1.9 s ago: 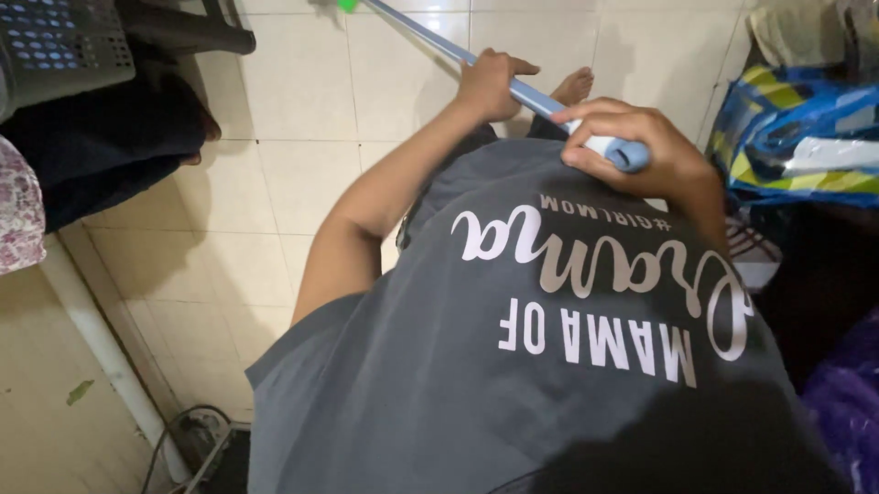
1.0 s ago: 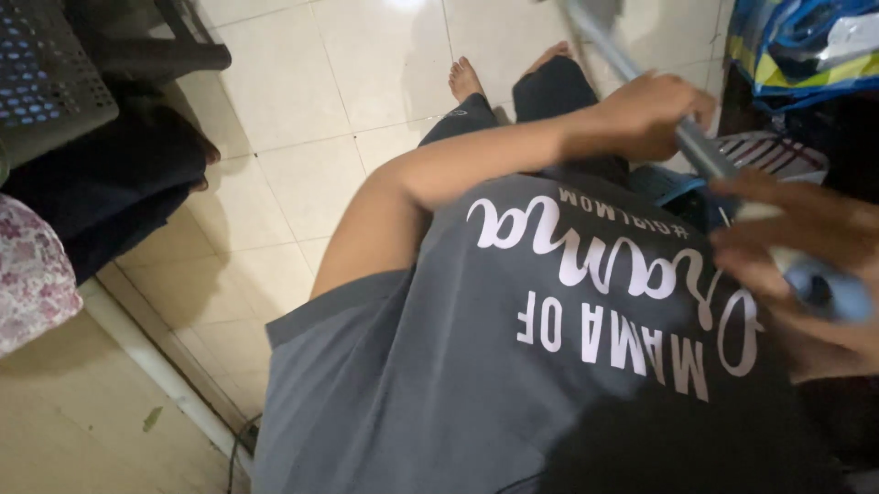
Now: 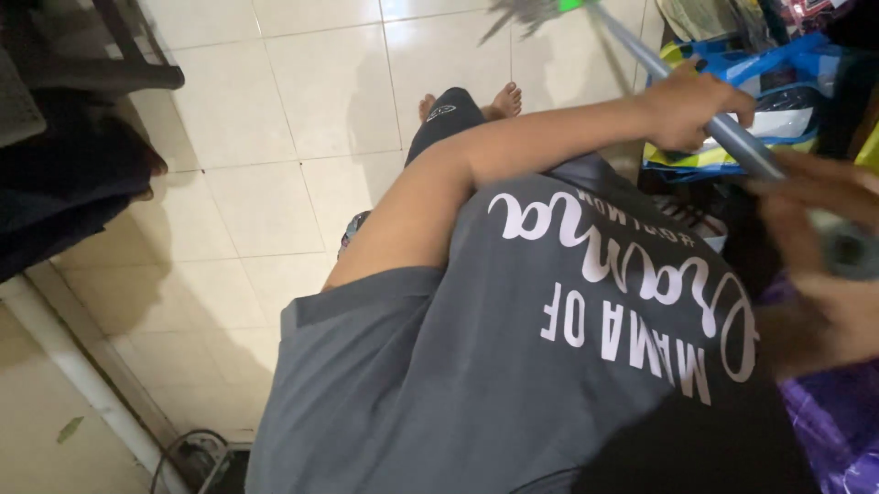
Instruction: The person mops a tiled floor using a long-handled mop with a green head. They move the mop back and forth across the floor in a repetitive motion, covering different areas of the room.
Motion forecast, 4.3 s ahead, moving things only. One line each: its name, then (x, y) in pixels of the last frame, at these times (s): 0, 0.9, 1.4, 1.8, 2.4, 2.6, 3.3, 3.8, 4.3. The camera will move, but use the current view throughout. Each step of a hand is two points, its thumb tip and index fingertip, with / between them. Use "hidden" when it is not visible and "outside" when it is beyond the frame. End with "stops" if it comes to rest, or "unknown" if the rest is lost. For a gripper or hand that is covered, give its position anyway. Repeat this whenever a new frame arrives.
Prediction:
long-handled mop with green head: (707, 115) outside outside outside outside outside outside outside outside
left hand: (711, 130)/(733, 134) outside outside outside outside outside outside outside outside
right hand: (778, 194)/(760, 189) outside outside outside outside unknown

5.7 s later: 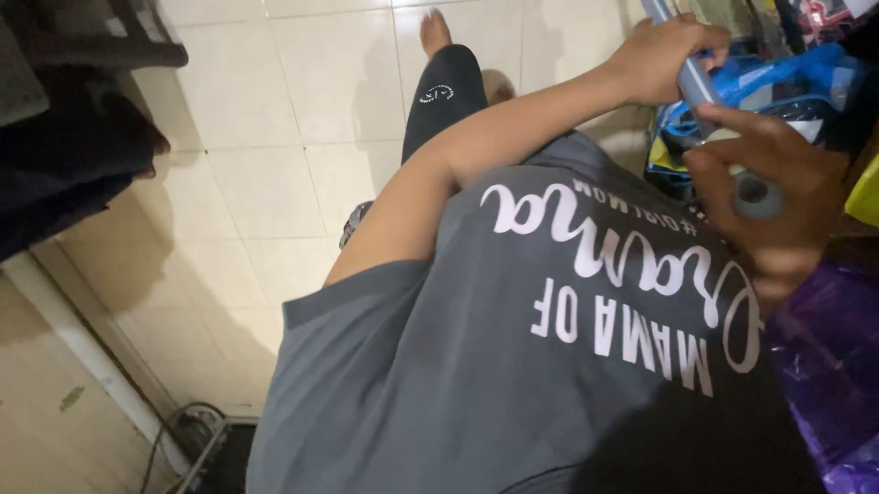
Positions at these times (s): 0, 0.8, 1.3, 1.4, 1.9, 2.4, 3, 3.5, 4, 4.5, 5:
long-handled mop with green head: (695, 85) (461, 112) (538, 219) (533, 223) (375, 162) (507, 194) (473, 182) (407, 35) outside outside outside
left hand: (706, 63)/(713, 65) (472, 94)/(479, 68) (572, 208)/(575, 214) (561, 210)/(564, 216) (407, 161)/(417, 142) (539, 179)/(559, 170) (502, 166)/(499, 171) (430, 41)/(439, 10) outside/(759, 4) outside outside
right hand: (698, 145)/(694, 156) (483, 195)/(480, 184) (469, 310)/(475, 312) (473, 364)/(468, 308) (405, 224)/(404, 218) (486, 284)/(487, 267) (476, 365)/(443, 299) (453, 92)/(445, 85) (795, 9)/(793, 9) outside outside

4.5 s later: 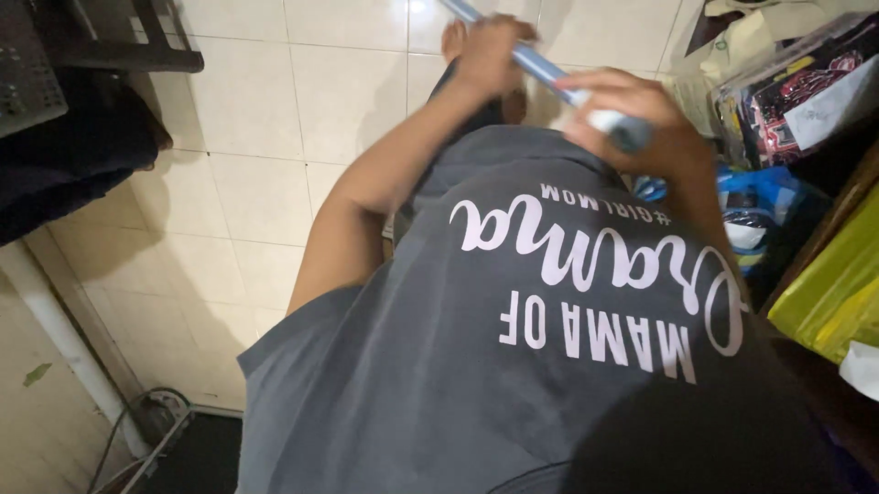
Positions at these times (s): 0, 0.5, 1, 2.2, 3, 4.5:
long-handled mop with green head: (529, 60) outside outside outside outside outside
left hand: (522, 59)/(536, 51) outside outside outside outside outside
right hand: (573, 135)/(575, 129) outside outside unknown

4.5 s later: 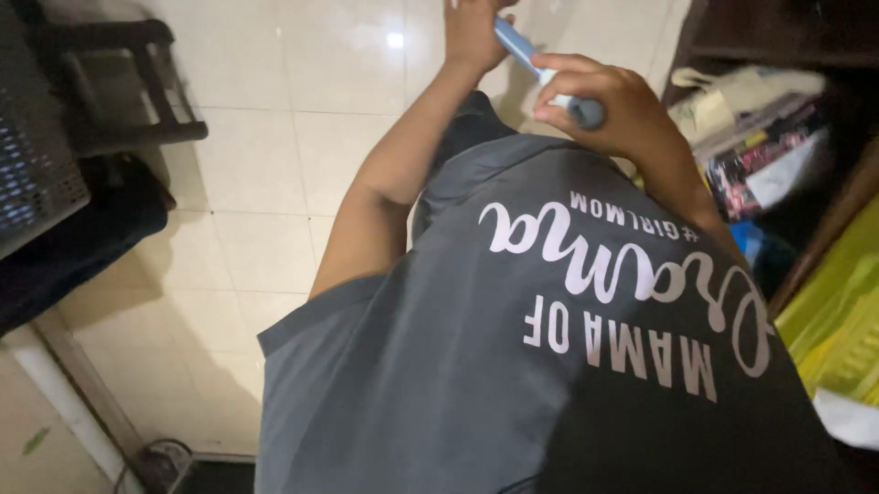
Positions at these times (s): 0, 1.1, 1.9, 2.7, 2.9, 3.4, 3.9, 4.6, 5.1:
long-handled mop with green head: (516, 44) (484, 217) (495, 323) (422, 260) (461, 265) (665, 373) (537, 320) (660, 298) (532, 218)
left hand: (512, 18)/(517, 3) (485, 189)/(491, 177) (512, 285)/(529, 289) (427, 231)/(438, 217) (467, 233)/(473, 218) (667, 352)/(670, 362) (536, 300)/(545, 291) (647, 272)/(667, 277) (530, 202)/(543, 192)
right hand: (541, 117)/(544, 112) (501, 311)/(496, 297) (446, 406)/(450, 400) (445, 347)/(441, 339) (488, 353)/(484, 345) (675, 445)/(670, 440) (593, 394)/(587, 386) (665, 384)/(667, 373) (546, 323)/(547, 316)

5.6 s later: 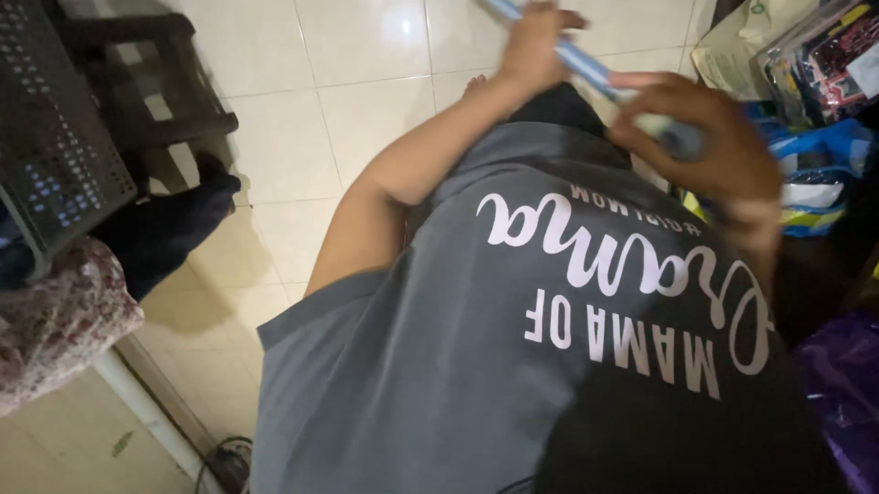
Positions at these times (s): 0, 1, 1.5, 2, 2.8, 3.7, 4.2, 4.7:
long-handled mop with green head: (577, 62) outside outside outside outside outside outside (699, 1)
left hand: (568, 41)/(585, 25) outside outside outside outside outside outside (712, 27)/(711, 27)
right hand: (614, 136)/(611, 129) outside outside unknown

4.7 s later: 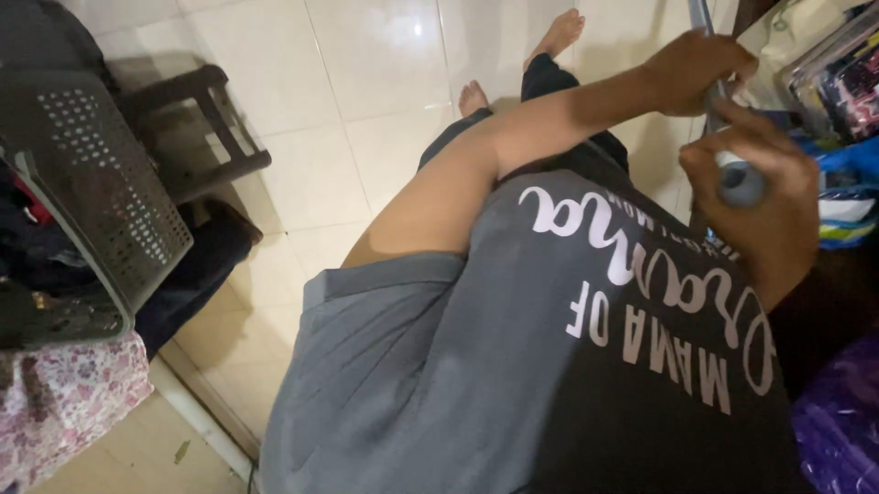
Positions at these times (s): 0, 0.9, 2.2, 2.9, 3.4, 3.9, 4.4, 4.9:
long-handled mop with green head: (717, 93) (567, 159) (561, 247) (769, 352) (601, 291) (788, 327) (764, 262) (559, 139)
left hand: (731, 92)/(730, 94) (552, 131)/(565, 116) (543, 209)/(550, 199) (771, 321)/(772, 325) (593, 270)/(600, 242) (763, 292)/(785, 297) (726, 216)/(743, 206) (570, 128)/(571, 94)
right hand: (698, 155)/(695, 156) (605, 251)/(602, 242) (611, 326)/(605, 321) (784, 442)/(780, 438) (670, 349)/(665, 345) (853, 416)/(838, 410) (800, 369)/(793, 362) (618, 222)/(610, 212)

